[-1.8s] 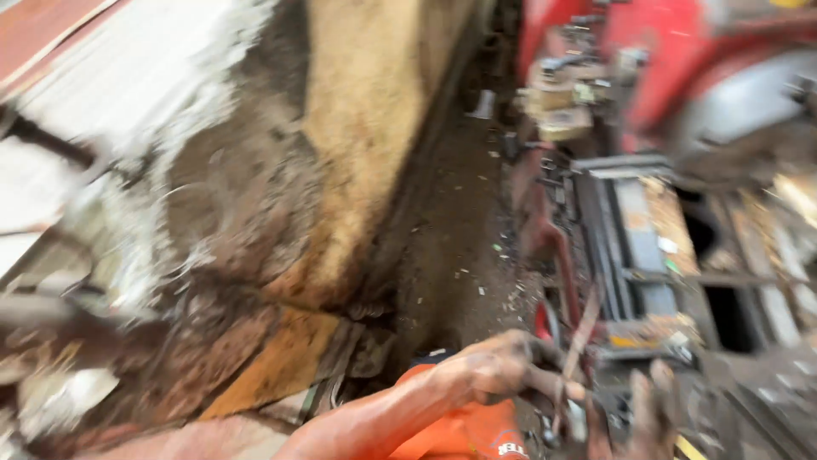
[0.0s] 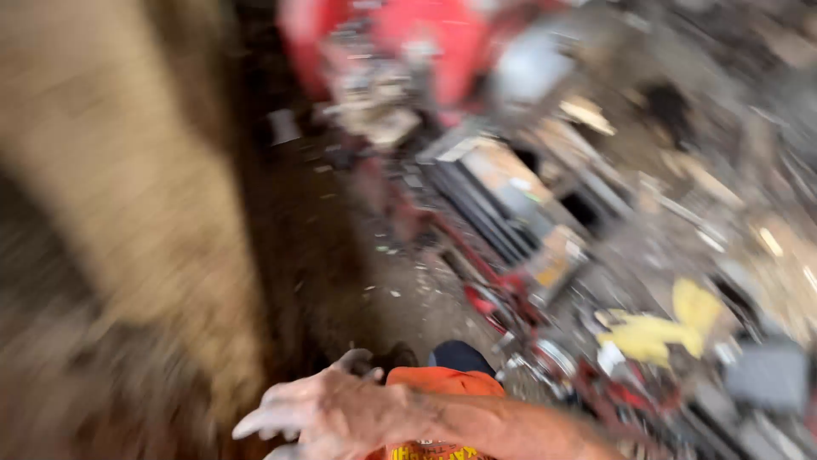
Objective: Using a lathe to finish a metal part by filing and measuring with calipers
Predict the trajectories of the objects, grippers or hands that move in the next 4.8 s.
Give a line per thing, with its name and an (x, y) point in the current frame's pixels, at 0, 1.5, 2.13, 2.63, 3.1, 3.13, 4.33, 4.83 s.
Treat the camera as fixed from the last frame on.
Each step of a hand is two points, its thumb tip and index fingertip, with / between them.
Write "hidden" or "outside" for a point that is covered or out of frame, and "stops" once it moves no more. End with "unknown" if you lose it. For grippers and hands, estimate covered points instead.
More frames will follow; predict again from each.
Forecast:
flat metal file with dark handle: hidden (604, 209) (604, 209) (604, 209) (604, 209) (604, 209) (584, 211) (561, 210)
yellow sandpaper strip: hidden (774, 351) (741, 366) hidden hidden hidden (639, 185) (615, 174)
left hand: (389, 441)/(388, 428) (633, 297)/(628, 291) (605, 275)/(607, 274) (463, 41)/(454, 33) (465, 100)/(460, 100) (466, 100)/(461, 98) (618, 177)/(598, 191) (584, 182)/(573, 189)
right hand: (277, 459)/(255, 429) (776, 348)/(796, 342) (751, 380)/(758, 376) (693, 404)/(692, 405) (592, 337)/(587, 331) (590, 315)/(585, 304) (612, 190)/(604, 213) (595, 178)/(593, 195)

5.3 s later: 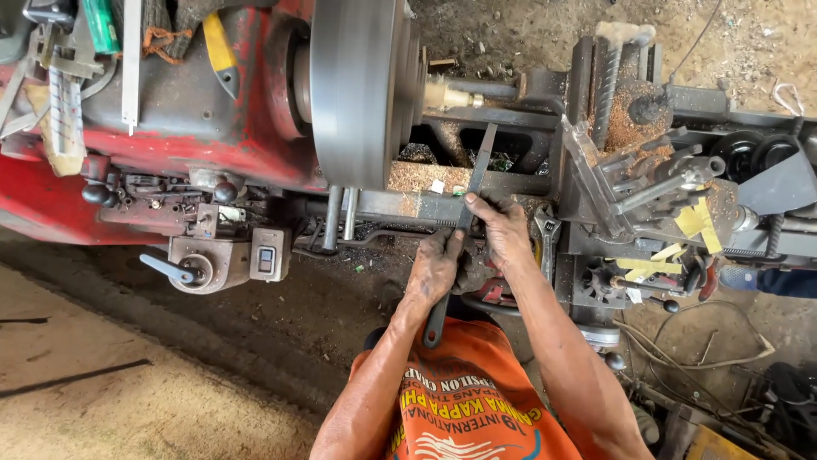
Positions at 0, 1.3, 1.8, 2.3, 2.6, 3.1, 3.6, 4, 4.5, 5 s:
flat metal file with dark handle: (461, 235) (466, 155) (473, 144) (473, 146) (472, 144) (472, 142) (473, 145) (472, 149) (472, 147) (473, 142)
left hand: (457, 229)/(461, 244) (469, 127)/(476, 151) (476, 114)/(480, 134) (473, 120)/(475, 141) (480, 113)/(484, 135) (475, 111)/(480, 135) stops
right hand: (464, 198)/(474, 193) (475, 128)/(470, 136) (483, 110)/(478, 118) (483, 110)/(479, 116) (483, 109)/(479, 114) (482, 107)/(479, 112) (483, 110)/(479, 115) (482, 116)/(478, 121) (481, 113)/(475, 117) (481, 106)/(475, 110)

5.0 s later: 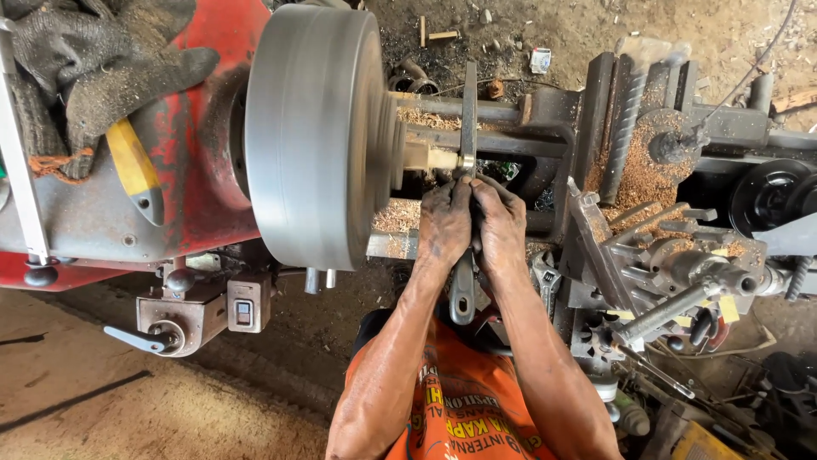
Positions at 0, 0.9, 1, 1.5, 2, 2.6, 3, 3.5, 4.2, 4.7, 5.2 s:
flat metal file with dark handle: (466, 193) (466, 213) (464, 204) (465, 190) (462, 188) (463, 202) (464, 202) (464, 220) (463, 220) (466, 192) (466, 189)
left hand: (461, 176)/(475, 200) (464, 198)/(476, 228) (465, 192)/(477, 219) (464, 178)/(475, 203) (460, 172)/(471, 197) (461, 188)/(475, 210) (466, 184)/(477, 207) (462, 207)/(475, 232) (460, 208)/(471, 232) (466, 186)/(478, 210) (467, 181)/(477, 205)
right hand: (471, 182)/(464, 178) (471, 203)/(465, 198) (472, 195)/(466, 189) (469, 180)/(461, 175) (466, 177)/(460, 172) (469, 195)/(461, 187) (468, 192)/(461, 189) (469, 211)/(461, 204) (471, 211)/(464, 204) (470, 182)/(462, 178) (468, 185)/(461, 180)

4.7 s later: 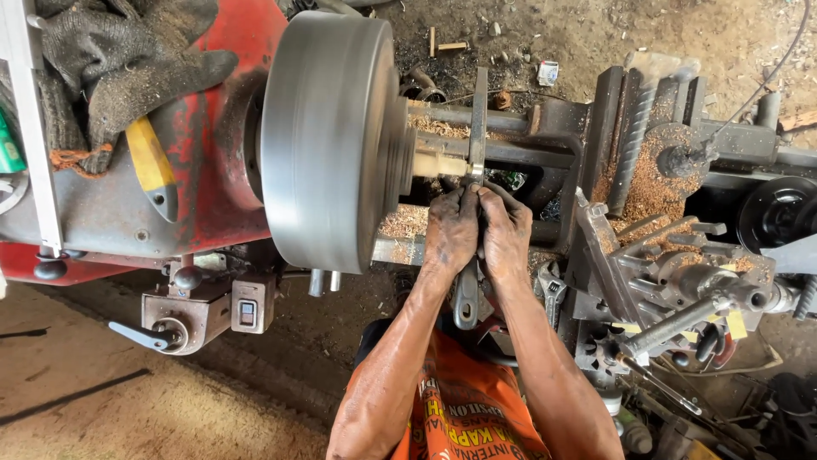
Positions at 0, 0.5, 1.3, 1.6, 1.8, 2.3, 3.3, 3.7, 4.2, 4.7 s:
flat metal file with dark handle: (474, 198) (473, 191) (472, 232) (471, 247) (472, 236) (471, 258) (475, 254) (469, 220) (472, 175) (474, 177)
left hand: (474, 192)/(484, 217) (475, 187)/(484, 212) (469, 220)/(482, 248) (470, 230)/(482, 258) (474, 225)/(482, 255) (471, 234)/(482, 256) (472, 232)/(485, 258) (468, 208)/(481, 235) (473, 182)/(484, 203) (468, 187)/(480, 205)
right hand: (478, 188)/(470, 184) (476, 191)/(468, 186) (477, 219)/(469, 212) (476, 233)/(468, 225) (478, 225)/(470, 217) (477, 241)/(469, 232) (479, 237)/(471, 227) (478, 210)/(470, 203) (478, 184)/(471, 179) (479, 187)/(469, 181)

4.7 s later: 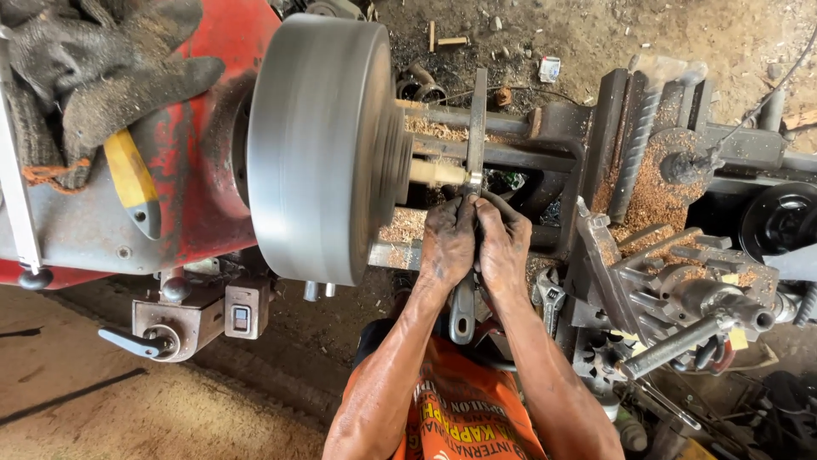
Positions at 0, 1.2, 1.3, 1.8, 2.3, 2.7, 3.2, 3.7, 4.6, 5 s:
flat metal file with dark handle: (471, 206) (445, 201) (446, 201) stops
yellow sandpaper strip: hidden hidden hidden (408, 243) (402, 252) (424, 237) (465, 235) (456, 233) (427, 246) (427, 246)
blue-grey switch lever: (129, 342) (129, 342) (129, 342) (120, 337) (139, 324) (142, 336) stops
left hand: (467, 197)/(479, 214) (421, 292)/(417, 276) (314, 321)/(314, 320) (137, 327)/(106, 330) (154, 326)/(123, 310) (162, 350)/(138, 347) (449, 269)/(452, 259) (419, 235)/(416, 223) (425, 309)/(451, 282) (442, 347)/(447, 330)
right hand: (477, 198)/(468, 191) (452, 186)/(457, 197) (460, 189)/(462, 198) (436, 253)/(427, 243) (425, 242)/(421, 231) (452, 231)/(450, 223) (506, 245)/(502, 236) (497, 247)/(496, 239) (445, 302)/(448, 271) (478, 178)/(470, 179)

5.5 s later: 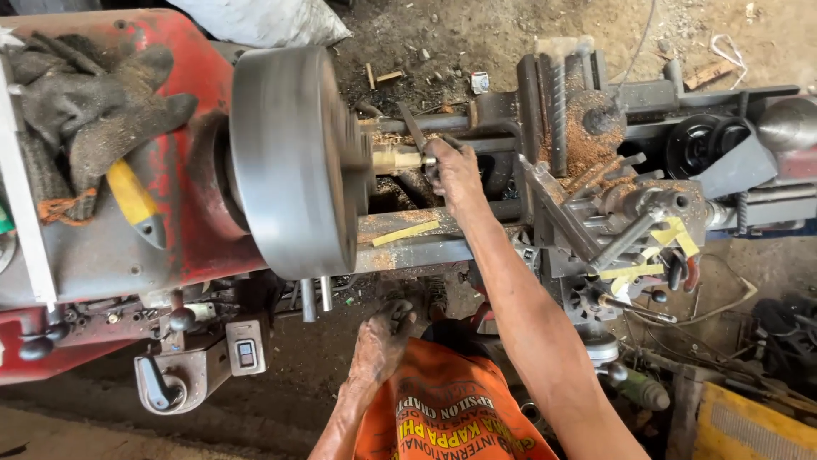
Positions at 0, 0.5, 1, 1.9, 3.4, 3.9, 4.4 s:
left hand: (412, 313)/(413, 318) (424, 309)/(423, 310) (417, 310)/(409, 301) (285, 36)/(286, 37) (330, 87)/(244, 61) (339, 194)/(234, 147) (340, 200)/(233, 155)
right hand: (426, 148)/(435, 146) (438, 142)/(436, 154) (448, 142)/(434, 166) (437, 144)/(435, 174) (427, 150)/(435, 162) (421, 153)/(448, 165) (424, 151)/(441, 165)

